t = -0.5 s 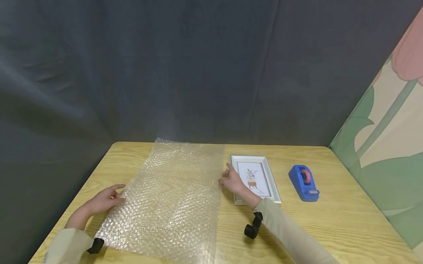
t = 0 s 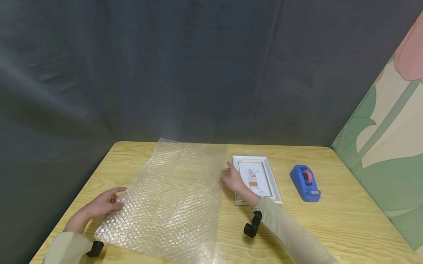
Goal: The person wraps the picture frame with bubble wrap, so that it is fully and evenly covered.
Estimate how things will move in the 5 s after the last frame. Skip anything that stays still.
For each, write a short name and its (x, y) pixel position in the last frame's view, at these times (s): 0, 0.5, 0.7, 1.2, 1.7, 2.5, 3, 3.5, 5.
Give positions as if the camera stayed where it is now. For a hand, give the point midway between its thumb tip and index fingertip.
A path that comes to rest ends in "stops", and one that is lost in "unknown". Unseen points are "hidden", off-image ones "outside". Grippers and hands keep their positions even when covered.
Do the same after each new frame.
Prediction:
clear bubble wrap sheet: (174, 197) (175, 196) (175, 196) (178, 194) stops
left hand: (131, 196) (130, 198) (130, 199) (128, 202) (125, 206) (121, 213) (120, 213) (129, 192) (244, 166)
right hand: (229, 169) (231, 167) (230, 166) (230, 161) (230, 157) (231, 152) (231, 151) (238, 147) (250, 144)

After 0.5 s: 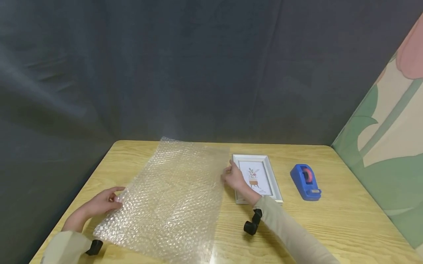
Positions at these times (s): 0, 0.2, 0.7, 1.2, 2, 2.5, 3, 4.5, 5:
white picture frame: (256, 178) (256, 178) (256, 178) (256, 178) (256, 178) (256, 178) (256, 178) (256, 178) (262, 149)
left hand: (129, 196) (129, 197) (127, 200) (124, 204) (120, 211) (118, 210) (128, 190) (245, 169) (245, 170)
right hand: (232, 169) (231, 168) (231, 163) (231, 159) (233, 154) (233, 152) (240, 149) (253, 146) (254, 148)

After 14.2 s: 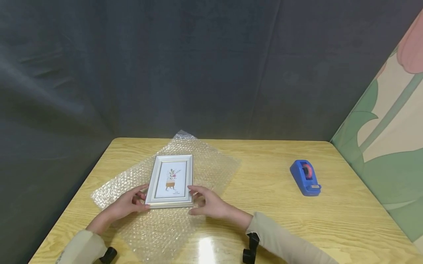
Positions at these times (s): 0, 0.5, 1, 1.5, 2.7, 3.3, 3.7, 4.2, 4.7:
clear bubble wrap sheet: (167, 191) (167, 191) (167, 190) (167, 190) (167, 187) (167, 186) (167, 186) (168, 186) (170, 182)
left hand: (154, 195) (154, 195) (154, 194) (155, 194) (155, 194) (154, 192) (154, 192) (150, 178) (150, 166)
right hand: (193, 200) (189, 233) (186, 230) (186, 227) (182, 225) (178, 214) (172, 217) (173, 204) (180, 181)

